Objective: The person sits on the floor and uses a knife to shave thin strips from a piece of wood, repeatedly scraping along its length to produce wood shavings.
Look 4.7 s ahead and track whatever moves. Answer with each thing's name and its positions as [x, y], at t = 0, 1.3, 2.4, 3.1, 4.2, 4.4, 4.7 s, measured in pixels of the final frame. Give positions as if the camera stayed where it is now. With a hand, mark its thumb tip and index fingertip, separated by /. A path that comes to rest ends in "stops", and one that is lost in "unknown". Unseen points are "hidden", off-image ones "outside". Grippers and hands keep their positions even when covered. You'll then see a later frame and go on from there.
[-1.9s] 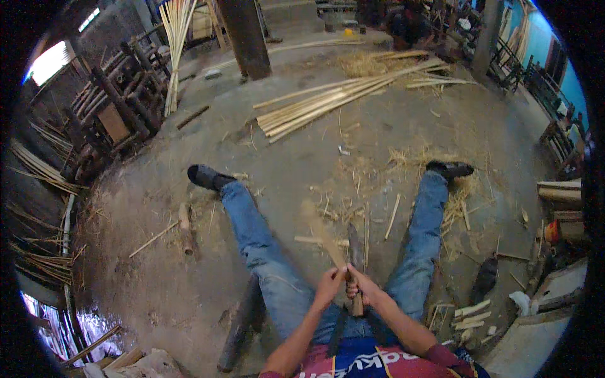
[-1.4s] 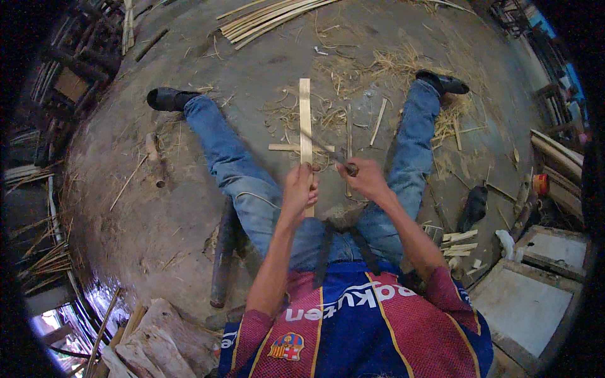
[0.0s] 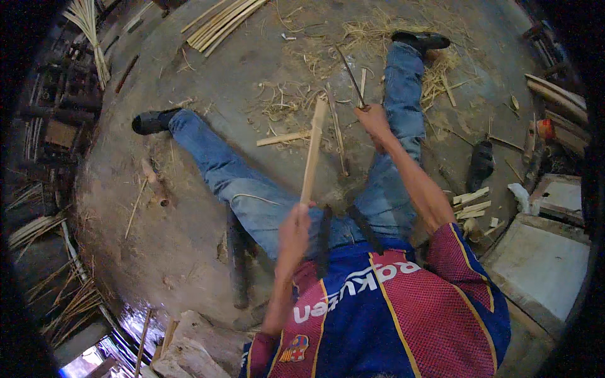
flat bamboo strip: [313, 156] [303, 147] [274, 145] [278, 138] [292, 139] [299, 135] [309, 128]
long knife with wooden handle: [354, 83] [304, 176] [304, 141] [308, 140] [308, 157] stops
left hand: [306, 205]/[311, 206] [304, 189]/[305, 193] [262, 158]/[259, 151] [255, 140]/[254, 139] [274, 122]/[268, 113] [306, 111]/[302, 95] [344, 116]/[346, 100]
right hand: [354, 112]/[361, 117] [333, 173]/[332, 165] [311, 160]/[320, 153] [315, 161]/[323, 161] [312, 174]/[322, 179] [313, 173]/[322, 177] [313, 176]/[308, 171]

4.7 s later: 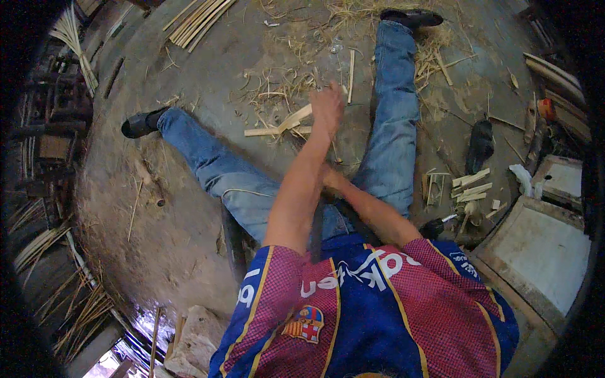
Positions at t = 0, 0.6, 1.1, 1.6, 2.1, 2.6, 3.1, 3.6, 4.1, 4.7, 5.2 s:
flat bamboo strip: [297, 116] [260, 134] [255, 132] [261, 128] [261, 128] [261, 134] [257, 138] [259, 134] [257, 136] [292, 161] [291, 170]
long knife with wooden handle: [302, 146] [298, 140] [296, 138] [301, 144] [299, 140] [292, 135] [289, 133] [297, 145] [297, 146] [301, 113] [307, 93]
left hand: [332, 101]/[333, 85] [237, 137]/[239, 137] [244, 132]/[243, 134] [249, 127]/[245, 127] [252, 127]/[248, 127] [247, 140]/[246, 138] [245, 140]/[244, 139] [248, 135]/[246, 134] [243, 138]/[243, 138] [259, 202]/[262, 187] [296, 179]/[308, 179]
right hand: [305, 165]/[300, 159] [306, 158]/[312, 163] [309, 158]/[320, 159] [306, 159]/[318, 156] [308, 157]/[320, 155] [304, 156]/[316, 156] [303, 156]/[315, 155] [308, 158]/[316, 156] [309, 162]/[320, 159] [293, 133]/[293, 140] [311, 121]/[313, 133]

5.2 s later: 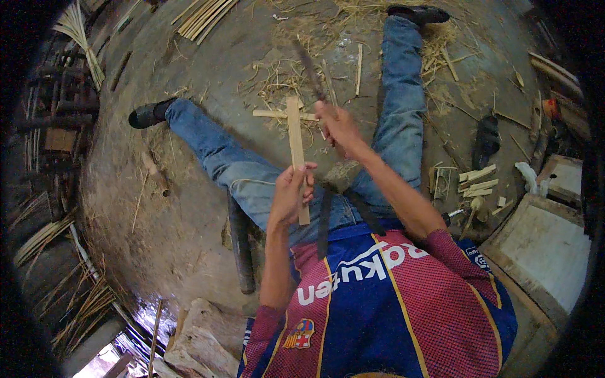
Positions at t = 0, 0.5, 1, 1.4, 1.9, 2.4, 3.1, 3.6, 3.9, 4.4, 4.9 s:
flat bamboo strip: [298, 159] [297, 146] [297, 181] [290, 170] [308, 172] [312, 139] [242, 103] [295, 112] [297, 122] [309, 137] [278, 135]
long knife with wooden handle: [315, 83] [293, 158] [343, 73] [286, 157] [309, 91] [365, 81] [312, 112] [296, 119] [292, 147] [327, 83] [285, 166]
left hand: [303, 168]/[315, 169] [301, 162]/[308, 164] [300, 186]/[310, 185] [289, 170]/[303, 176] [307, 173]/[319, 175] [220, 174]/[227, 166] [274, 133]/[283, 126] [301, 154]/[308, 159] [301, 163]/[310, 169] [310, 183]/[319, 190] [289, 168]/[299, 170]
right hand: [318, 111]/[320, 123] [325, 158]/[329, 145] [348, 96]/[357, 97] [317, 155]/[315, 148] [306, 117]/[315, 121] [348, 91]/[351, 94] [311, 140]/[318, 150] [322, 130]/[326, 124] [328, 143]/[325, 134] [341, 95]/[347, 95] [317, 169]/[314, 158]

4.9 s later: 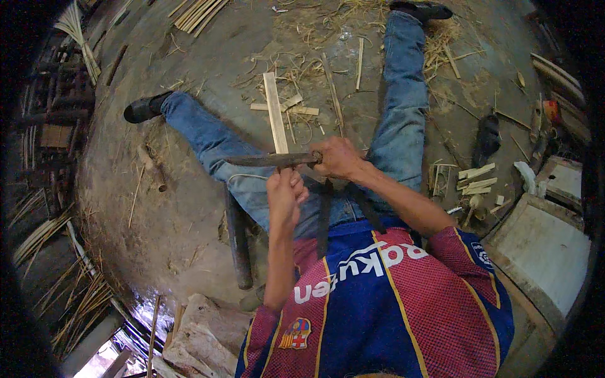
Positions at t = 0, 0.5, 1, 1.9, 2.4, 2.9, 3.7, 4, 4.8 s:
flat bamboo strip: [278, 128] [300, 150] [304, 141] [291, 133] [296, 147] [290, 142] [267, 158] [249, 141] [292, 145]
long knife with wooden handle: [284, 160] [305, 127] [329, 93] [294, 146] [333, 89] [290, 140] [326, 124] [312, 138] [301, 115]
left hand: [288, 162]/[299, 165] [300, 190]/[310, 194] [297, 180]/[299, 180] [291, 160]/[303, 171] [296, 174]/[306, 186] [292, 169]/[298, 180] [291, 162]/[297, 150] [267, 144]/[274, 135] [301, 171]/[309, 174]
right hand: [317, 163]/[314, 152] [338, 105]/[342, 102] [314, 105]/[319, 114] [321, 156]/[320, 147] [336, 108]/[340, 105] [320, 144]/[319, 135] [311, 131]/[317, 138] [301, 146]/[305, 158] [323, 119]/[325, 116]

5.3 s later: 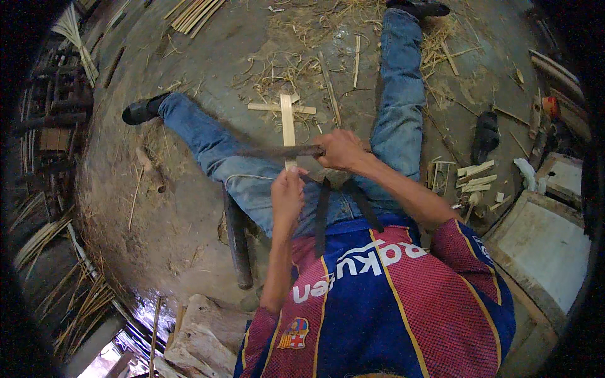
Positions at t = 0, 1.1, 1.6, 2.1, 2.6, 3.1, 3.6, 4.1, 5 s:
flat bamboo strip: [289, 146] [309, 155] [303, 144] [294, 154] [281, 176] [290, 164] [250, 126] [239, 125] [239, 134]
long knife with wooden handle: [293, 151] [324, 107] [298, 153] [295, 124] [309, 117] [302, 115] [295, 113] [300, 106] [257, 158]
left hand: [297, 171]/[308, 176] [313, 165]/[316, 171] [303, 164]/[307, 169] [294, 169]/[299, 175] [284, 187]/[294, 193] [292, 182]/[299, 187] [266, 128]/[263, 122] [210, 135]/[211, 129] [218, 146]/[211, 140]
right hand: [320, 154]/[320, 143] [311, 129]/[315, 129] [323, 158]/[323, 148] [320, 138]/[318, 130] [326, 114]/[331, 111] [323, 121]/[327, 118] [299, 140]/[306, 138] [309, 137]/[320, 125] [275, 169]/[267, 154]

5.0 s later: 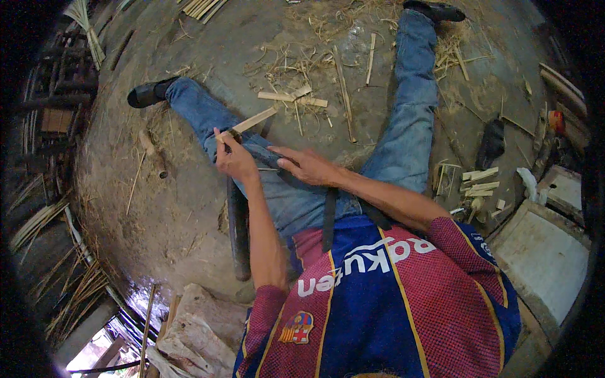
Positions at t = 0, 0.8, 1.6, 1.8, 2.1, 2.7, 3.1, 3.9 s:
long knife with wooden handle: [265, 148] [275, 139] [271, 139] [278, 137] [279, 142] [289, 132] [292, 130] [286, 142]
right hand: [282, 160]/[275, 145] [288, 152]/[282, 139] [294, 149]/[291, 138] [295, 147]/[293, 135] [297, 147]/[300, 143] [303, 144]/[312, 144] [302, 145]/[311, 150] [298, 152]/[309, 156]

